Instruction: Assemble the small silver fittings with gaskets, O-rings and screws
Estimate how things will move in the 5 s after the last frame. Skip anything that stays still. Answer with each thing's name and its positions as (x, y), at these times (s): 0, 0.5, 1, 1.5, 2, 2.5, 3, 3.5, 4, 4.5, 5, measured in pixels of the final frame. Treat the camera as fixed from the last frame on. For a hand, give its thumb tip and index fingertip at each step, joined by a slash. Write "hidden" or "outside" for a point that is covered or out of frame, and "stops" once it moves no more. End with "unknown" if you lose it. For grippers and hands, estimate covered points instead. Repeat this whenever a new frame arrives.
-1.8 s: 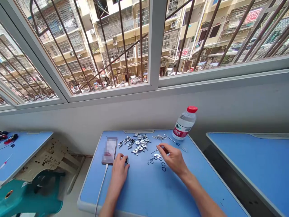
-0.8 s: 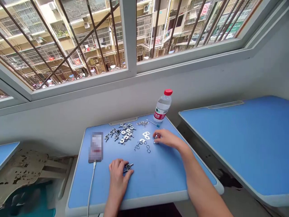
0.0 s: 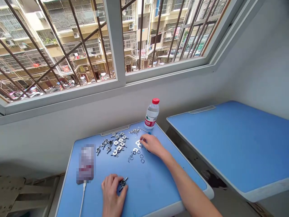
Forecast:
thin metal hex key: hidden hidden hidden hidden hidden (146, 160) (135, 182) (132, 189) (140, 169) (147, 152) (144, 162)
black rubber O-ring: (143, 161) (143, 161) (143, 161) (143, 161) (143, 161) (143, 162) (131, 184) (129, 189) (123, 182) hidden hidden
left hand: (123, 184)/(123, 181) (122, 188)/(124, 181) (120, 187)/(124, 183) (120, 187)/(124, 182) (120, 185)/(123, 181) (120, 187)/(121, 181) (120, 187)/(122, 182) (119, 188)/(122, 183) (119, 189)/(123, 183) (120, 186)/(122, 182) (116, 195)/(119, 177)
right hand: (141, 140)/(140, 142) (139, 134)/(138, 137) (126, 178)/(126, 183) (127, 186)/(124, 188) (147, 153)/(147, 156) (144, 162)/(143, 162) (134, 182)/(129, 188) (135, 187)/(128, 194) (127, 179)/(122, 183) (145, 148)/(144, 151) (150, 151)/(150, 151)

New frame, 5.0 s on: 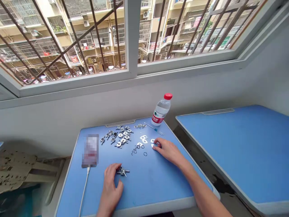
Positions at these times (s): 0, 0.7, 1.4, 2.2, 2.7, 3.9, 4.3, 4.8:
thin metal hex key: (148, 155) (140, 170) (134, 174) (131, 165) (134, 169) (132, 173) stops
flat silver oval gasket: (153, 146) (131, 171) (126, 174) stops
left hand: (117, 181)/(121, 166) (119, 180)/(122, 177) (117, 179)/(122, 167) (122, 178)/(124, 168) (121, 174)/(124, 170) stops
right hand: (154, 146)/(154, 146) (134, 169)/(130, 172) (132, 173)/(129, 178) (128, 165)/(127, 170) (134, 171)/(133, 173) (133, 172)/(132, 176) stops

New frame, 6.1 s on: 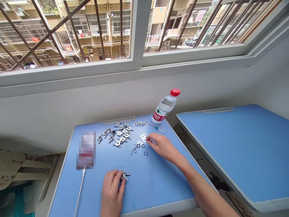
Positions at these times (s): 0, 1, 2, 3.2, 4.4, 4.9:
thin metal hex key: (153, 141) (133, 167) (132, 170) hidden hidden (122, 173)
right hand: (149, 140)/(147, 143) (131, 166)/(129, 169) (127, 159)/(129, 170) (127, 172)/(117, 173) (125, 170)/(117, 166) (124, 173)/(114, 170)

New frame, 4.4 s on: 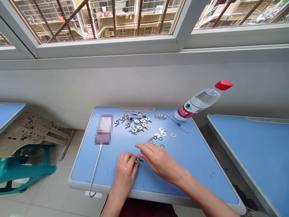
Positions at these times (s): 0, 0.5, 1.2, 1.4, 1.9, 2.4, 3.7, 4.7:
thin metal hex key: hidden (141, 155) (143, 157) (141, 157) (149, 153) (154, 150) (165, 152) hidden
left hand: (136, 161)/(139, 157) (136, 160)/(139, 157) (136, 160)/(139, 158) (136, 160)/(139, 158) (137, 160)/(138, 158) (135, 166)/(140, 157) (139, 164)/(142, 163) (139, 162)/(142, 162)
right hand: (143, 153)/(135, 148) (143, 155)/(133, 150) (149, 156)/(136, 151) (144, 153)/(140, 153) (149, 149)/(148, 153) (159, 141)/(154, 141) (163, 152)/(160, 156) (156, 139)/(153, 142)

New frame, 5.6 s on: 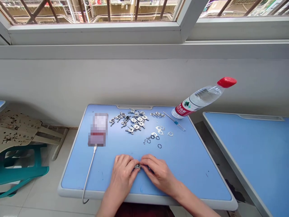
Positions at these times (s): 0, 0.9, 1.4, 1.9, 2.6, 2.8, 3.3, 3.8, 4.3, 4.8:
thin metal hex key: (149, 169) (150, 176) (165, 164) (158, 162) (148, 164) (148, 164) (146, 163) (145, 163) hidden hidden
right hand: (145, 164)/(140, 167) (149, 165)/(141, 166) (147, 169)/(142, 170) (159, 154)/(153, 162) (155, 162)/(150, 169) (154, 165)/(149, 170) (148, 166)/(137, 166) (150, 162)/(138, 158) (153, 169)/(139, 168) (138, 155)/(139, 158)

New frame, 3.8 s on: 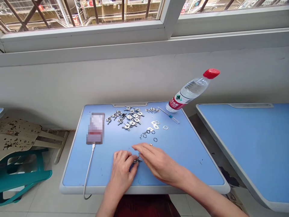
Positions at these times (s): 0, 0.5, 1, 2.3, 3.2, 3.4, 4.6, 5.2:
left hand: (135, 161)/(138, 159) (135, 160)/(137, 160) (135, 159)/(137, 157) (133, 156)/(136, 154) (132, 157)/(135, 153) (131, 157)/(134, 152) stops
right hand: (143, 154)/(132, 151) (146, 160)/(133, 160) (132, 149)/(134, 152) (138, 149)/(136, 149) (146, 155)/(137, 159) (142, 152)/(136, 155) (136, 152)/(142, 159) (147, 155)/(140, 157)

